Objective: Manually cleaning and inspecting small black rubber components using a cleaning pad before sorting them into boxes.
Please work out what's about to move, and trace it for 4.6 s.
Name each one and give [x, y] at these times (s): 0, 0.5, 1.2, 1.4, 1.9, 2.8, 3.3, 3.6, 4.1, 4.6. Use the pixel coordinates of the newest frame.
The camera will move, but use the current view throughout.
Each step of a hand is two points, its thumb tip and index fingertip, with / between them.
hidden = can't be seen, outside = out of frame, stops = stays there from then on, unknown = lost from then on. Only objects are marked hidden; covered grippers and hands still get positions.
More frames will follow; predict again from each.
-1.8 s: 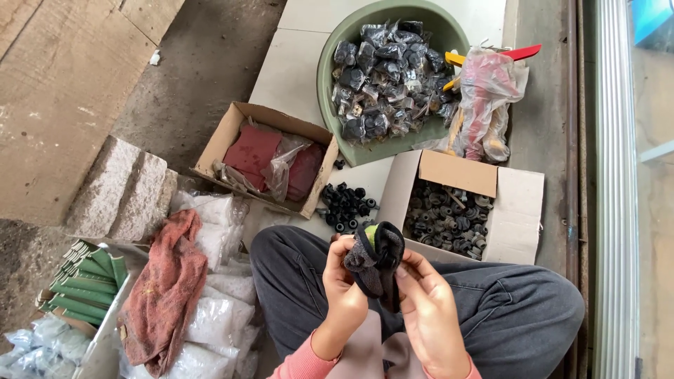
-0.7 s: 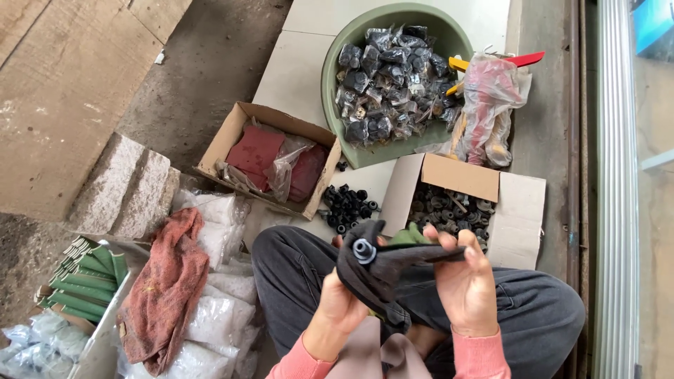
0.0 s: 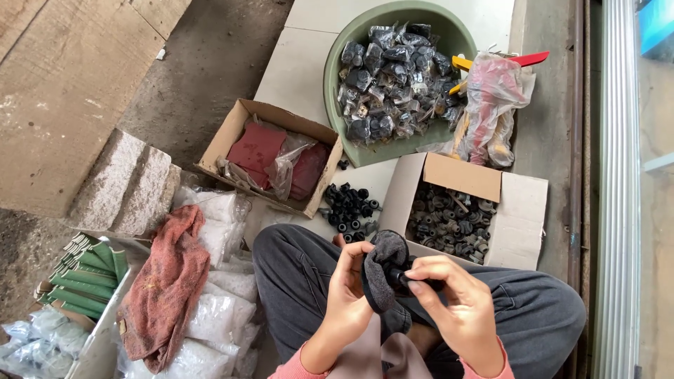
dark grey and green cleaning cloth: [383, 272] [377, 274] [373, 273] [378, 276] [374, 277] [396, 271] [380, 273] [383, 279] [382, 281] [395, 281]
small black rubber grommet: [396, 277] [389, 277] [383, 268] [387, 277] [385, 270] [380, 256] [379, 264] [379, 269] [378, 277] [388, 283]
left hand: [391, 279]/[376, 252] [388, 278]/[368, 258] [381, 275]/[358, 277] [386, 278]/[361, 274] [386, 276]/[356, 278] [374, 268]/[360, 241] [370, 266]/[348, 270] [375, 277]/[351, 282] [382, 282]/[361, 270] [384, 292]/[366, 293]
right hand: [414, 283]/[411, 280] [406, 285]/[405, 283] [406, 292]/[409, 290] [410, 281]/[434, 275] [399, 280]/[398, 279] [439, 281]/[454, 265] [408, 293]/[425, 278] [387, 298]/[411, 280] [391, 304]/[418, 293] [393, 312]/[425, 292]

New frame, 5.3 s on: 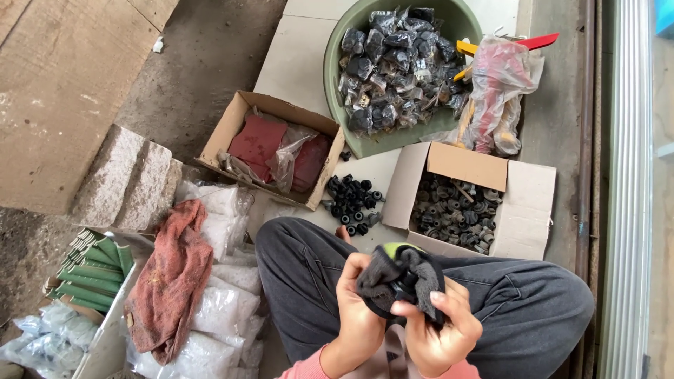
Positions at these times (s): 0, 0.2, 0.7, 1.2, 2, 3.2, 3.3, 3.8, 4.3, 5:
dark grey and green cleaning cloth: [402, 280] [409, 280] [405, 269] [393, 268] [387, 270] [388, 276] [386, 275] [378, 255] [364, 242] [398, 292]
small black rubber grommet: [405, 285] [408, 282] [387, 266] [388, 269] [389, 273] [396, 274] [396, 271] [388, 240] hidden hidden
left hand: [400, 281]/[375, 279] [410, 294]/[396, 259] [389, 268]/[385, 261] [395, 274]/[382, 274] [388, 278]/[383, 256] [394, 275]/[377, 275] [392, 266]/[375, 275] [370, 250]/[365, 227] [351, 224]/[346, 216] [417, 232]/[413, 230]
right hand: [401, 302]/[438, 299] [415, 293]/[438, 315] [452, 304]/[475, 272] [407, 286]/[428, 262] [398, 281]/[409, 260] [402, 276]/[410, 274] [410, 276]/[409, 268] [400, 236]/[391, 239] [369, 205]/[362, 206] [407, 274]/[401, 263]

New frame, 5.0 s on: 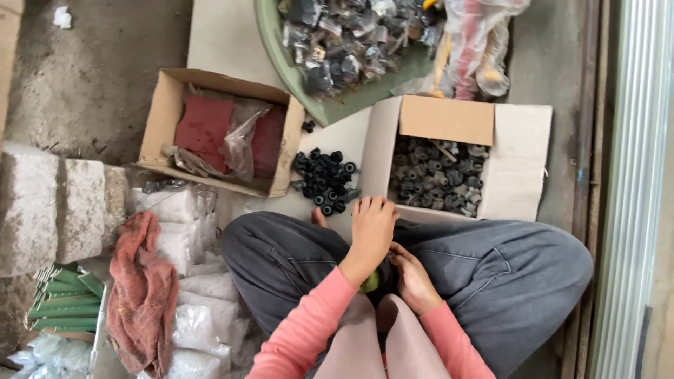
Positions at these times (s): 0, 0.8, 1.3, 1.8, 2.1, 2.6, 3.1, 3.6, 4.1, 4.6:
dark grey and green cleaning cloth: [381, 278] [377, 269] [402, 256] [365, 286] [385, 282] [382, 285] [394, 273] [390, 270] [382, 282] [391, 282]
small black rubber grommet: hidden hidden [349, 276] [335, 298] [376, 297] [377, 284] [372, 280] [374, 298] [350, 325] [353, 334]
left hand: [395, 212]/[390, 211] [409, 188]/[405, 176] [346, 287]/[341, 256] [341, 304]/[347, 277] [368, 329]/[364, 296] [347, 311]/[343, 244] [363, 297]/[367, 270] [358, 300]/[365, 306] [345, 329]/[354, 305] [343, 357]/[348, 311]
right hand: [389, 257]/[382, 246] [387, 264]/[378, 246] [404, 253]/[403, 231] [371, 275]/[357, 266] [386, 271]/[373, 261] [385, 299]/[382, 259] [393, 274]/[391, 265] [401, 279]/[395, 274] [382, 310]/[390, 314] [389, 291]/[394, 283]

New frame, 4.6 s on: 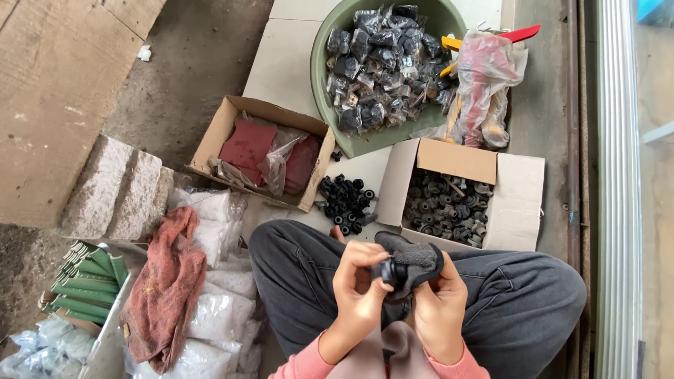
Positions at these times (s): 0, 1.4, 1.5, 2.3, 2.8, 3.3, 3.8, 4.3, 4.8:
small black rubber grommet: [391, 272] [397, 260] [394, 260] [404, 263] [417, 253] hidden hidden hidden hidden
left hand: [385, 282]/[385, 260] [388, 252]/[397, 249] [385, 253]/[389, 248] [395, 268]/[402, 240] [374, 238]/[378, 247] [405, 254]/[398, 252] [413, 262]/[413, 247] [401, 252]/[408, 249] [405, 260]/[404, 257]
right hand: [410, 270]/[416, 261] [422, 281]/[431, 293] [417, 288]/[430, 294] [419, 273]/[416, 258] [437, 258]/[445, 242] [425, 267]/[427, 276] [424, 268]/[424, 264] [435, 266]/[441, 254] [441, 259]/[434, 252]

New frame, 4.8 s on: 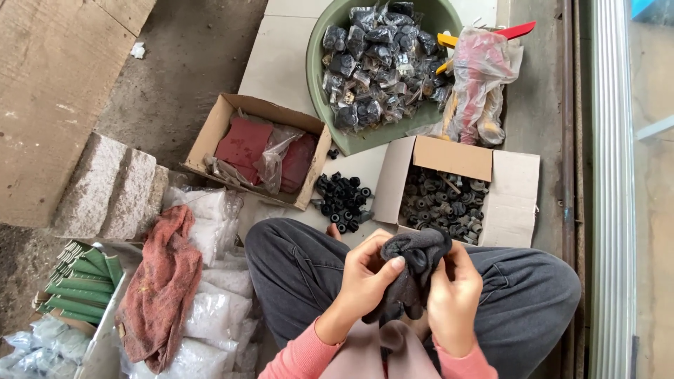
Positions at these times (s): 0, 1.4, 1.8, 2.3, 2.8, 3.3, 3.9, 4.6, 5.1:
dark grey and green cleaning cloth: [413, 267] [409, 256] [400, 264] [401, 259] [416, 253] [406, 248] [421, 250] [410, 259] [421, 258]
small black rubber grommet: hidden [397, 260] [388, 258] [393, 266] [392, 263] [388, 258] [384, 252] [378, 258] [388, 265]
left hand: [403, 257]/[402, 254] [405, 271]/[405, 247] [401, 265]/[388, 245] [387, 265]/[393, 252] [397, 270]/[390, 250] [400, 269]/[405, 261] [388, 257]/[382, 237] [390, 269]/[367, 241] [398, 275]/[380, 248]
right hand: [439, 257]/[431, 249] [418, 258]/[410, 255] [406, 269]/[405, 257] [403, 271]/[407, 273] [442, 263]/[438, 252] [423, 260]/[432, 249] [437, 266]/[441, 255] [435, 265]/[430, 254] [428, 280]/[444, 271]

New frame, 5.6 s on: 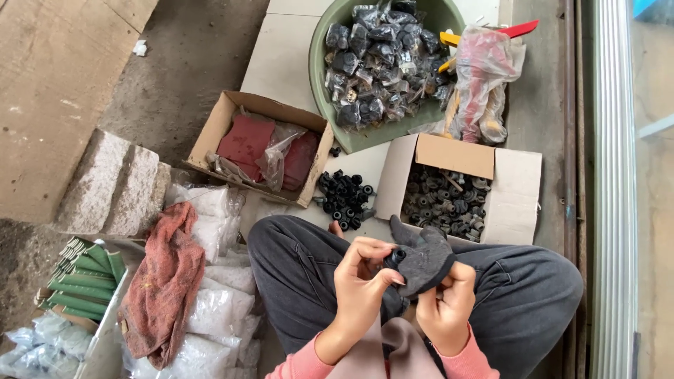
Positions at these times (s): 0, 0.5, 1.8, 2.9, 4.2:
dark grey and green cleaning cloth: [424, 259] [424, 263] [423, 252] [426, 250] [395, 264]
left hand: [404, 270]/[385, 260] [409, 266]/[390, 258] [390, 264]/[390, 246] [404, 265]/[400, 247] [376, 242]/[377, 243]
right hand: [428, 276]/[441, 269] [429, 277]/[445, 273] [413, 275]/[437, 253] [423, 276]/[444, 251] [414, 258]/[405, 255]

